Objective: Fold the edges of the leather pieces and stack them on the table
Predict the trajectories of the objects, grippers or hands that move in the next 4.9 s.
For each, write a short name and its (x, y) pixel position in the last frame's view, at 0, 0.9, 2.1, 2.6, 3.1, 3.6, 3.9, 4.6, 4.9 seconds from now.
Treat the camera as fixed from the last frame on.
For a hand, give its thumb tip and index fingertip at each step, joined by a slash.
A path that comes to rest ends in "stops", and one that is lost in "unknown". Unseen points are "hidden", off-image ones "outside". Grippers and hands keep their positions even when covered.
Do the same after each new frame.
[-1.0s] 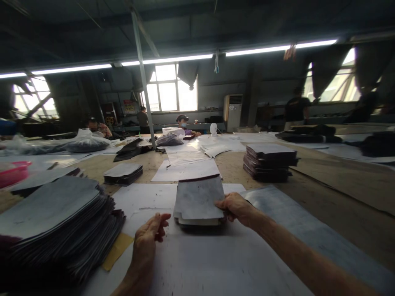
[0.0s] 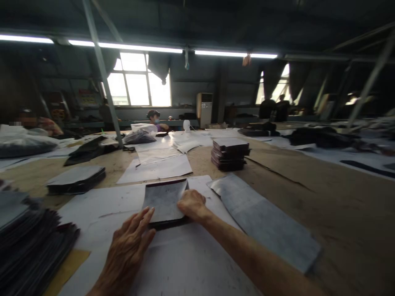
grey-backed maroon leather piece: (268, 222) (267, 218) (269, 218) (272, 217) (267, 218) (354, 186) (310, 228) outside outside
left hand: (152, 229)/(155, 211) (162, 246)/(163, 222) (291, 286)/(300, 273) (283, 273)/(289, 249) (283, 276)/(281, 262) (290, 281)/(281, 256) (265, 241)/(256, 231) (172, 277)/(185, 268) (173, 267)/(191, 258)

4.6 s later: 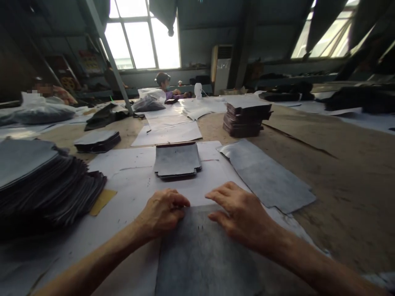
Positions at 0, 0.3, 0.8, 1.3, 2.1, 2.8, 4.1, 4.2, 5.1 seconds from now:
grey-backed maroon leather piece: (204, 255) (202, 254) (199, 250) (199, 248) (202, 247) (205, 243) (191, 249) (191, 250) (181, 239)
left hand: (180, 212)/(191, 208) (181, 206)/(196, 201) (178, 210)/(196, 212) (182, 214)/(195, 216) (179, 211)/(196, 214) (179, 212)/(196, 213) (173, 205)/(187, 207) (170, 206)/(184, 210) (161, 205)/(177, 207)
right hand: (212, 215)/(205, 203) (218, 210)/(209, 206) (221, 214)/(210, 216) (218, 215)/(209, 218) (237, 210)/(224, 211) (241, 210)/(229, 204) (219, 221)/(207, 217) (220, 221)/(206, 217) (188, 213)/(180, 216)

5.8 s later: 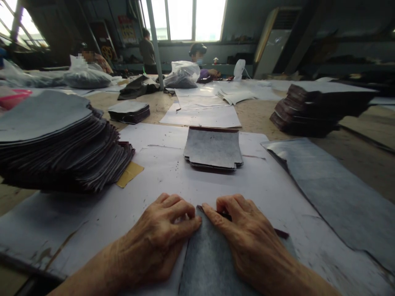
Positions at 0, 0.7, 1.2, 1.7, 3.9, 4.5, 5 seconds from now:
grey-backed maroon leather piece: (222, 261) (225, 266) (226, 270) (246, 279) (226, 216) (228, 194) (216, 181)
left hand: (185, 230)/(201, 230) (186, 230)/(205, 228) (188, 228)/(209, 216) (196, 236)/(215, 215) (192, 193)/(197, 196) (177, 166)/(177, 176) (195, 177)/(194, 182)
right hand: (230, 224)/(203, 207) (237, 217)/(211, 199) (228, 229)/(211, 232) (250, 201)/(243, 203) unknown

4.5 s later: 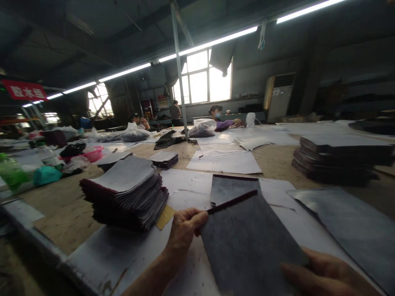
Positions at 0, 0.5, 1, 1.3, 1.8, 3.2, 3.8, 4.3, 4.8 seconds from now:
grey-backed maroon leather piece: (253, 245) (241, 231) (239, 199) stops
grey-backed maroon leather piece: (355, 230) (355, 230) (355, 230) (355, 230) (355, 230) outside hidden hidden hidden
left hand: (206, 213)/(206, 223) (221, 225)/(220, 231) (216, 193)/(214, 200) (213, 191)/(212, 199) (214, 189)/(205, 184) outside/(376, 274) outside/(382, 281) outside outside

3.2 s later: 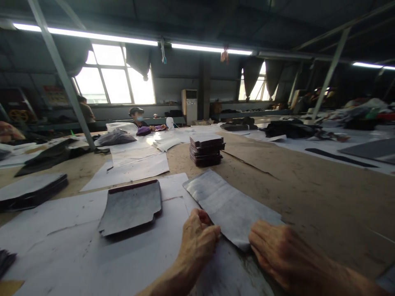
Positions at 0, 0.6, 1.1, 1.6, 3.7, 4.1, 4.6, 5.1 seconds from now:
grey-backed maroon leather piece: (235, 210) (241, 223) (234, 213) (234, 215) outside outside outside outside
left hand: (216, 230)/(210, 219) (220, 254)/(209, 224) (215, 258)/(223, 240) (227, 274)/(242, 252) outside outside (127, 295)/(140, 271) (117, 293)/(142, 275)
right hand: (260, 247)/(260, 262) (274, 288)/(256, 277) (252, 248)/(255, 265) (253, 253)/(251, 259) unknown

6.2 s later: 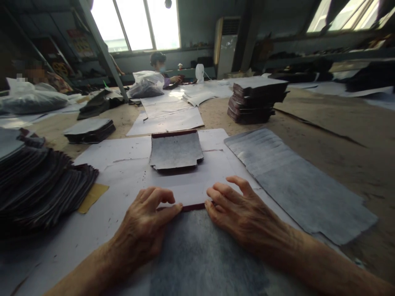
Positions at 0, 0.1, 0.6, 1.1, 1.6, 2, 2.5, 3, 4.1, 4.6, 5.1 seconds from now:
grey-backed maroon leather piece: (204, 257) (203, 258) (198, 255) (188, 252) (180, 248) (181, 245) (183, 248) (199, 241) (209, 231) stops
left hand: (167, 210)/(187, 207) (162, 210)/(181, 207) (165, 215)/(181, 212) (164, 214)/(177, 213) (141, 242)/(161, 224) (142, 245)/(161, 221) (142, 237)/(161, 222) (152, 218)/(154, 200) (217, 199)/(234, 200) (216, 205)/(236, 202) (214, 206)/(235, 202)
right hand: (218, 208)/(209, 208) (217, 208)/(208, 210) (210, 214)/(191, 215) (198, 202)/(188, 206) (188, 212)/(165, 206) (191, 217)/(161, 208) (198, 213)/(169, 207) (250, 221)/(228, 211) (256, 213)/(235, 206) (255, 209)/(239, 207) (252, 212)/(232, 203)

